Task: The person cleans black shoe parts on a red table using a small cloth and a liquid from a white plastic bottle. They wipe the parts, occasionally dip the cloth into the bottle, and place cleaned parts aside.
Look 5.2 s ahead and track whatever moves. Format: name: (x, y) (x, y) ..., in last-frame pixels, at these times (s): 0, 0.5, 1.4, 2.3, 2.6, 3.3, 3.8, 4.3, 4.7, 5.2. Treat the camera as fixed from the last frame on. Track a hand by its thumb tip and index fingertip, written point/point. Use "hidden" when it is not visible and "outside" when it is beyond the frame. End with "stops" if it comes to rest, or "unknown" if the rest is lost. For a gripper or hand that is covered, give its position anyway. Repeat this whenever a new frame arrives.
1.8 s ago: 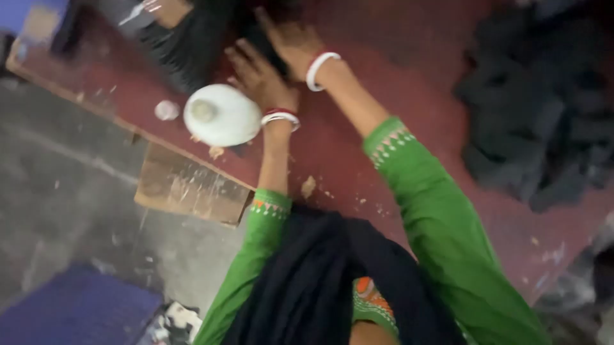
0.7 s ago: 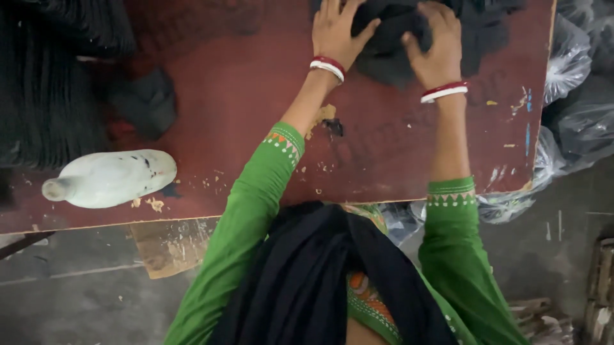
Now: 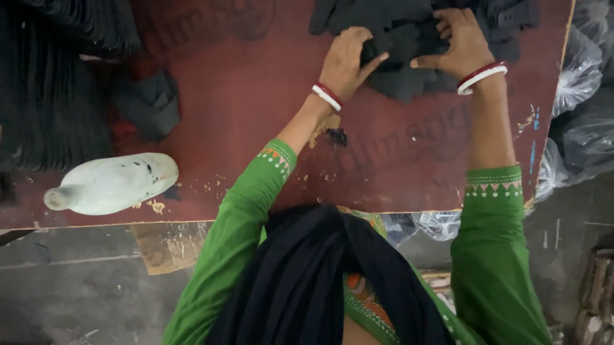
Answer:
stack of black L-shaped shoe parts: (393, 43) (398, 41) (393, 49) (378, 44) (377, 39) (378, 42) (376, 44) (289, 67) (282, 76) (288, 76)
loose bunch of black shoe parts: (403, 82) (403, 82) (403, 82) (412, 67) (414, 71) (411, 90) (424, 105) (430, 111) (414, 119) (402, 128)
left hand: (384, 56)/(369, 34) (391, 62)/(382, 18) (383, 76)/(392, 23) (382, 64)/(386, 30) (382, 58)/(384, 23) (386, 54)/(386, 25) (385, 56)/(373, 28) (309, 65)/(288, 54) (298, 77)/(283, 59) (301, 76)/(287, 71)
right hand: (414, 66)/(440, 15) (412, 66)/(431, 14) (400, 78)/(423, 15) (404, 84)/(424, 54) (413, 88)/(431, 60) (419, 95)/(433, 75) (437, 108)/(451, 94) (444, 108)/(460, 96) (410, 142)/(424, 107) (407, 142)/(411, 120)

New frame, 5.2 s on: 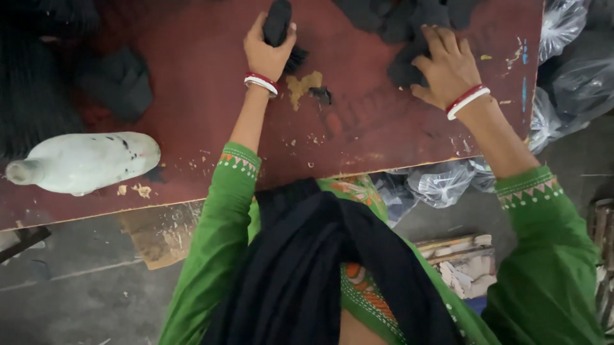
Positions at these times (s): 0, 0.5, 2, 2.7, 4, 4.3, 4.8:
stack of black L-shaped shoe parts: (279, 26) (282, 30) (278, 48) (249, 60) (253, 67) (254, 73) (261, 71)
smaller stack of black shoe parts: hidden (435, 75) (402, 83) (250, 14) (282, 89) hidden hidden
loose bunch of black shoe parts: (411, 63) (416, 20) stops
left hand: (293, 24)/(278, 21) (294, 32)/(282, 20) (290, 44)/(274, 35) (269, 67)/(226, 40) (273, 65)/(239, 50) (263, 65)/(243, 59) (276, 86)/(237, 56)
right hand: (415, 90)/(418, 64) (472, 66)/(484, 34) (393, 97)/(420, 81) (232, 28)/(262, 16) (279, 108)/(270, 66) (283, 98)/(264, 51) (277, 89)/(275, 55)

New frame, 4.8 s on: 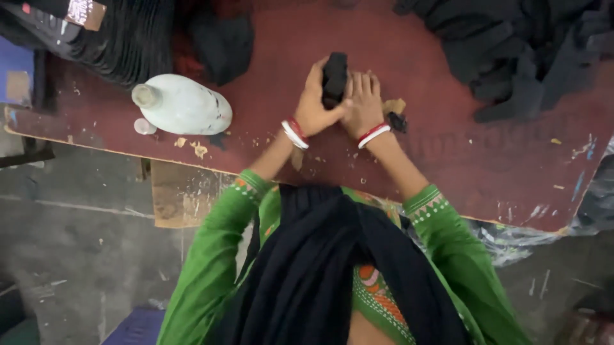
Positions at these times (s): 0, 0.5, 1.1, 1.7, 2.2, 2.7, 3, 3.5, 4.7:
stack of black L-shaped shoe parts: (334, 79) (349, 77) (352, 84) (352, 96) (358, 87) (358, 92) (360, 95) (361, 98) (366, 96)
small dark cloth: (397, 122) (397, 122) (397, 122) (397, 122) (397, 122) (397, 122) (406, 114) (399, 103) (420, 102)
left hand: (345, 97)/(323, 57) (344, 95)/(331, 79) (347, 94)/(329, 73) (353, 127)/(325, 71) (342, 114)/(339, 71) (352, 127)/(343, 61) (361, 116)/(360, 63) (361, 120)/(361, 69) (362, 120)/(368, 74)
right hand: (336, 100)/(349, 70) (354, 101)/(364, 84) (358, 110)/(369, 86) (366, 122)/(369, 90) (365, 115)/(370, 97) (406, 107)/(411, 91) (404, 109)/(403, 104) (394, 99)/(392, 93) (417, 102)/(418, 96)

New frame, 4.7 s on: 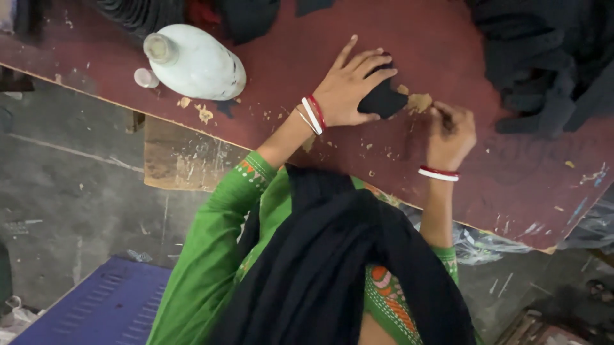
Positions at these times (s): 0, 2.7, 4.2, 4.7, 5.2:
small dark cloth: (443, 116) (434, 121) (429, 117) (438, 122) (406, 111)
right hand: (434, 111)/(436, 104) (422, 114)/(447, 105) (414, 108)/(438, 97) (427, 114)/(454, 103) (397, 104)/(410, 93)

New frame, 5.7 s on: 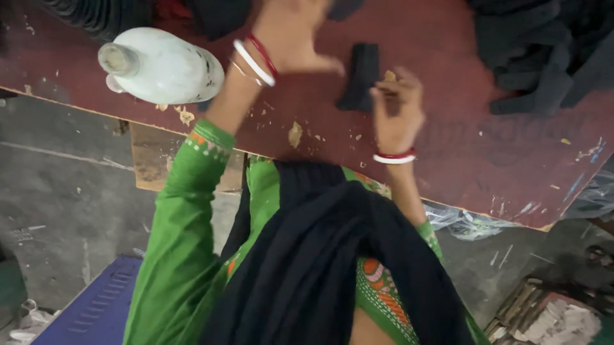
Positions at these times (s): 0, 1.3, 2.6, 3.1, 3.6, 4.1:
small dark cloth: (389, 98) (382, 98) (429, 104) (382, 98) (403, 109) (433, 103)
right hand: (379, 89)/(391, 81) (374, 90)/(383, 82) (417, 96)/(450, 81) (375, 91)/(383, 83) (392, 97)/(412, 88) (422, 95)/(457, 77)

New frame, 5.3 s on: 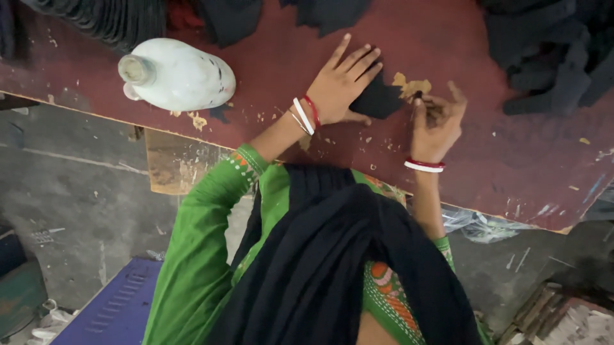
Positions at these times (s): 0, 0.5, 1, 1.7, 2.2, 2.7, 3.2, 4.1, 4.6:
stack of black L-shaped shoe parts: (378, 96) (376, 94) (367, 92) (371, 94) (372, 93) (368, 90) (365, 89) stops
single black L-shaped shoe part: hidden hidden hidden (371, 94) (370, 87) (343, 44) (327, 15) hidden hidden
small dark cloth: (428, 107) (428, 111) (417, 107) (404, 104) (420, 108) (425, 108) (388, 101) (394, 103) (399, 96)
left hand: (367, 123)/(380, 62) (369, 116)/(376, 66) (349, 76)/(345, 10) (361, 117)/(383, 64) (356, 115)/(377, 74) (331, 44)/(329, 11) (359, 112)/(376, 62) (344, 60)/(347, 26) (358, 87)/(375, 52)
right hand: (420, 101)/(451, 83) (420, 105)/(450, 87) (406, 101)/(431, 84) (394, 97)/(415, 77) (414, 103)/(439, 88) (417, 103)/(444, 88) (383, 94)/(393, 81) (384, 94)/(396, 82) (392, 89)/(405, 70)

